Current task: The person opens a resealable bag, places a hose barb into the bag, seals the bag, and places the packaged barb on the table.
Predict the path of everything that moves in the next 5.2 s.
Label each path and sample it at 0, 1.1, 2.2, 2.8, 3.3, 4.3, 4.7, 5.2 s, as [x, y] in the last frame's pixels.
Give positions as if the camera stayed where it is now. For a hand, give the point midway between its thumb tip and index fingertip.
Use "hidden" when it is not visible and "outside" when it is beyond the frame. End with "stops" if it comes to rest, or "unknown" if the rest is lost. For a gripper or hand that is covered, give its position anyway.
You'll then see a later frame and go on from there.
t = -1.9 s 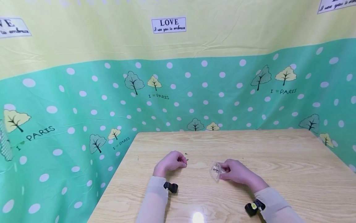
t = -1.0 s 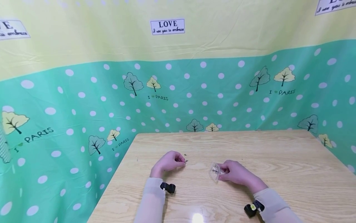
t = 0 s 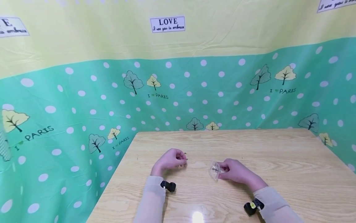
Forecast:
small metal hose barb: [186, 161] [192, 161] [204, 164] [214, 167] [213, 168] hidden hidden hidden
left hand: [184, 163] [190, 161] [202, 165] [212, 170] [211, 169] [207, 165] [200, 161] [188, 156]

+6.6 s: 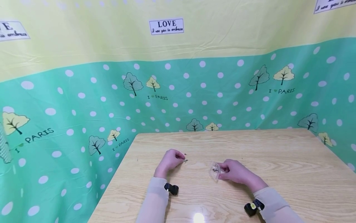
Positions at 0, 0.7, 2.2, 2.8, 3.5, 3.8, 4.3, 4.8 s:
small metal hose barb: [184, 159] [183, 161] [199, 158] [214, 167] [215, 171] hidden hidden hidden
left hand: [182, 162] [181, 163] [198, 160] [212, 169] [213, 172] [210, 168] [191, 158] [183, 162]

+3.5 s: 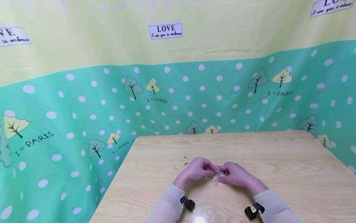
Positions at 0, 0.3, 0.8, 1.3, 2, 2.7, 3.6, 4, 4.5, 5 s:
left hand: [213, 175] [210, 171] [191, 161] [183, 164] stops

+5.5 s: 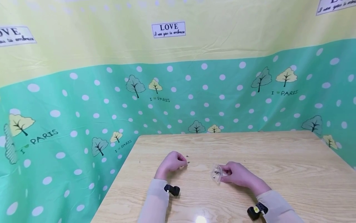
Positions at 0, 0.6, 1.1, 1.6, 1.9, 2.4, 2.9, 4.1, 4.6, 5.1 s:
small metal hose barb: [186, 164] [188, 162] [190, 162] [196, 162] [203, 165] [210, 168] [216, 171] hidden hidden hidden
left hand: [184, 165] [186, 165] [187, 163] [195, 164] [201, 168] [208, 171] [215, 173] [187, 163] stops

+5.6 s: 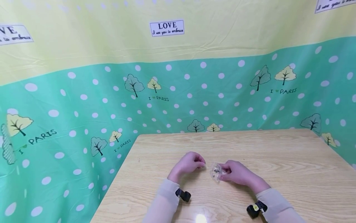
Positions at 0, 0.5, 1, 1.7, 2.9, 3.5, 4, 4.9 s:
small metal hose barb: [205, 165] [215, 169] [215, 170] hidden hidden hidden hidden hidden
left hand: [203, 166] [214, 172] [214, 172] [204, 165] [183, 156] stops

